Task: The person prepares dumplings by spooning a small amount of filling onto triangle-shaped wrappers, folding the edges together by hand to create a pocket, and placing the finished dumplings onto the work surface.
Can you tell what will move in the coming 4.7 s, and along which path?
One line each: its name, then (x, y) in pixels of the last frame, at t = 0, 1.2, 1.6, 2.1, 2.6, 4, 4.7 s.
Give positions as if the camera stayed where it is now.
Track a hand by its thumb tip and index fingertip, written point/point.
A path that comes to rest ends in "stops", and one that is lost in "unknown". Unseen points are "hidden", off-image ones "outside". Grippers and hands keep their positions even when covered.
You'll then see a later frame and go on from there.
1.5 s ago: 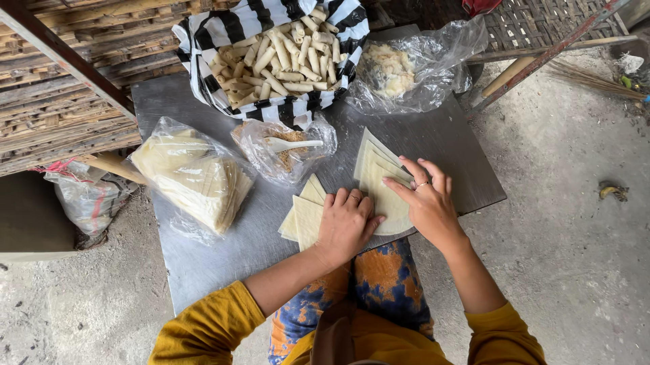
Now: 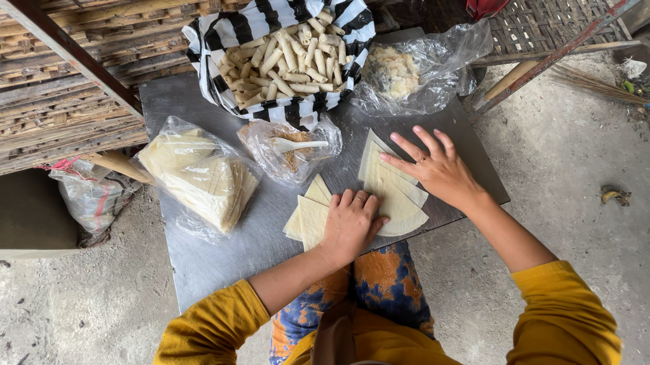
white plastic spoon: (296, 145) (296, 145) (296, 145) (296, 145) (296, 145) (298, 146) (310, 142)
triangular dumpling wrapper: (397, 207) (398, 209) (397, 208) (398, 210) (398, 214) (383, 224) (383, 224)
left hand: (386, 220)/(377, 202) (385, 220)/(375, 204) (386, 219)/(375, 206) (385, 219)/(375, 203) (387, 221)/(374, 205) (388, 230)/(376, 208) (389, 236)/(377, 217)
right hand: (426, 159)/(383, 159) (418, 186)/(385, 181) (437, 192)/(392, 190) (441, 196)/(412, 208) (445, 188)/(418, 187) (319, 159)/(318, 155) (340, 140)/(336, 139)

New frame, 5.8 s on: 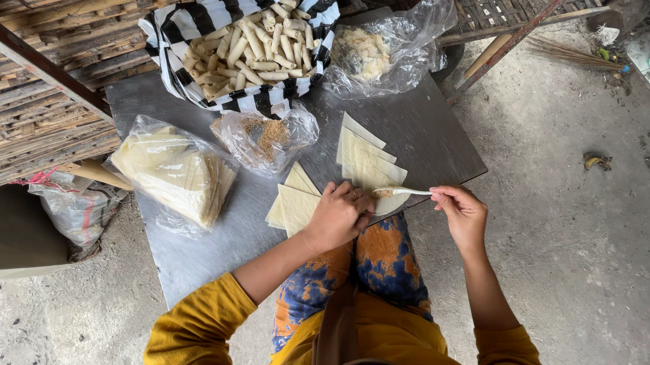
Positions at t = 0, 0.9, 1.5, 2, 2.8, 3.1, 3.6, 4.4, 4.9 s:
white plastic spoon: (400, 191) (354, 144) (286, 131) stops
left hand: (365, 218)/(366, 212) (369, 216)/(368, 209) (369, 213)/(366, 208) (367, 214)/(374, 206) (373, 217)/(368, 201) (367, 212)/(367, 204) (372, 200)/(363, 194) stops
right hand: (438, 194)/(435, 188) (394, 149)/(387, 142) (392, 166)/(397, 151) (396, 193)/(405, 186) (388, 216)/(376, 201) (380, 223)/(378, 201) (375, 193)/(383, 180) (384, 192)/(382, 188) (382, 189)/(385, 183)

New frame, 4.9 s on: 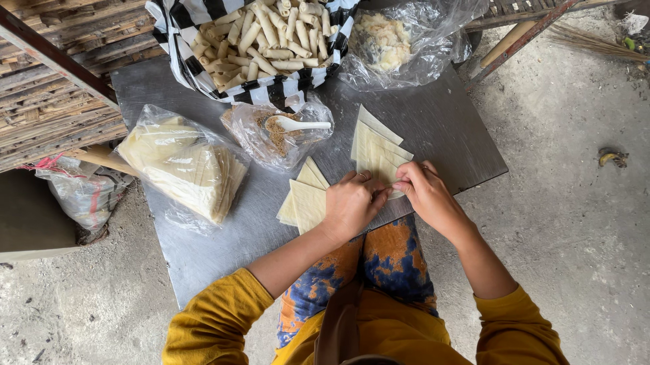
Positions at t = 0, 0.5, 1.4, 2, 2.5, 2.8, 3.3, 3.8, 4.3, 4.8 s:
white plastic spoon: (300, 125) (300, 125) (300, 125) (300, 125) (300, 125) (300, 125) (294, 117) (297, 119) (394, 153) (403, 186)
triangular dumpling wrapper: (391, 187) (389, 184) (390, 191) (392, 202) (413, 136) (321, 1) (292, 16) stops
triangular dumpling wrapper: (386, 165) (386, 165) (386, 165) (386, 165) (386, 165) (386, 165) (386, 165) (386, 165) (386, 165) (383, 187)
left hand: (387, 193)/(381, 191) (386, 191)/(378, 187) (382, 195)/(375, 189) (387, 209)/(379, 198) (376, 203)/(374, 194) (377, 203)/(376, 196) (381, 201)/(374, 200) (380, 201)/(371, 199) (369, 196)/(361, 182) (366, 197)/(361, 184)
right hand: (396, 185)/(399, 178) (401, 188)/(395, 180) (401, 193)/(398, 188) (417, 186)/(384, 155) (418, 144)/(429, 136) (339, 46)/(343, 33) (316, 115)/(312, 108) (326, 109)/(320, 109) (428, 151)/(420, 148) (439, 195)/(435, 189)

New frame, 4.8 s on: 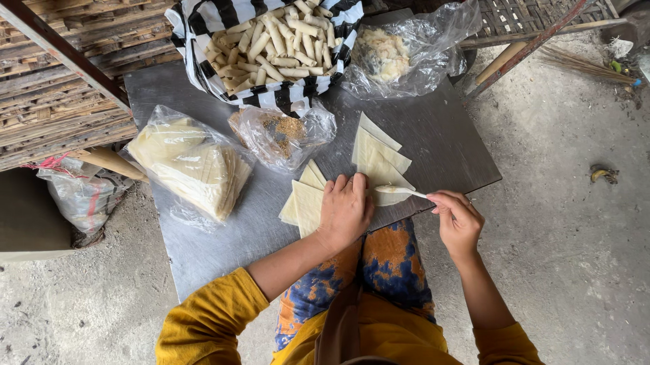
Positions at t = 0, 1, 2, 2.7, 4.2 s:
white plastic spoon: (402, 191) (298, 129) stops
right hand: (437, 199)/(433, 193) (359, 141)/(349, 116) (381, 203)/(382, 191) (386, 186)/(387, 180) (405, 220)/(390, 196)

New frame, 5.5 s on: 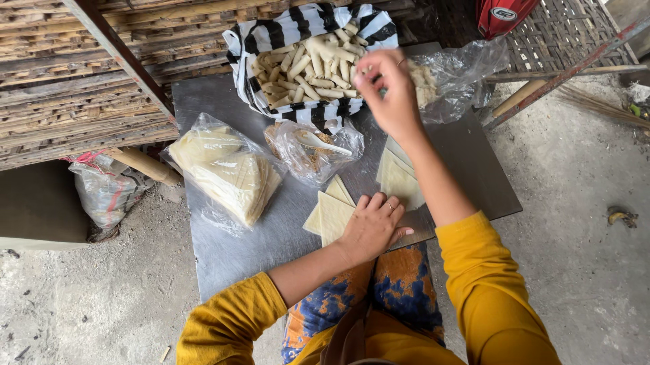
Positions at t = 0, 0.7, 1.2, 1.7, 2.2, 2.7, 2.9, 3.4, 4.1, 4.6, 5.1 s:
white plastic spoon: (325, 146) (326, 146) (327, 146) (383, 161) (418, 200) (421, 196) (424, 197) (423, 197) (331, 152) stops
triangular dumpling wrapper: (321, 48) (344, 54) stops
triangular dumpling wrapper: (403, 188) (403, 188) (403, 188) (403, 188) (403, 188) (409, 198) (407, 197) (406, 197) (397, 208) (406, 196) (404, 192)
left hand: (410, 231)/(398, 209) (377, 211)/(377, 196) (382, 209)/(379, 193) (381, 209)/(378, 194) (387, 205)/(375, 191) (388, 201)/(379, 196) (389, 204)/(381, 194) (386, 206)/(384, 191) (385, 207)/(381, 194) (389, 219)/(392, 196) (392, 205)/(393, 202)
right hand: (357, 78)/(360, 74) (349, 142)/(350, 139) (346, 145)/(346, 143) (410, 164)/(408, 162) (443, 205)/(442, 201) (447, 204)/(450, 200) (450, 204)/(452, 200) (450, 204)/(452, 203) (369, 159)/(363, 141) (415, 198)/(425, 193) (400, 213)/(405, 200)

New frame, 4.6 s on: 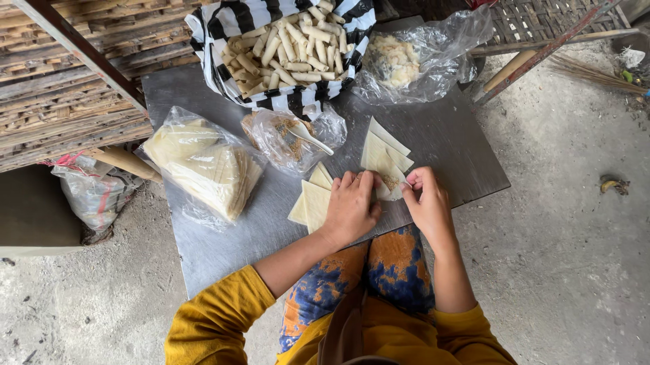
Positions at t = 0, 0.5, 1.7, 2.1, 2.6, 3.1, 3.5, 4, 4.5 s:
left hand: (375, 207)/(376, 183) (377, 192)/(378, 188) (372, 196)/(378, 186) (376, 200)/(377, 191) (372, 197)/(372, 191) (378, 198)/(373, 194) (374, 197)/(371, 193) (376, 196)/(371, 187) (366, 186)/(368, 171)
right hand: (401, 183)/(410, 177) (385, 200)/(390, 186) (392, 196)/(391, 181) (393, 195)/(394, 186) (387, 199)/(385, 191) (388, 199)/(390, 195) (388, 198)/(388, 191) (393, 203)/(388, 193) (408, 178)/(393, 145)

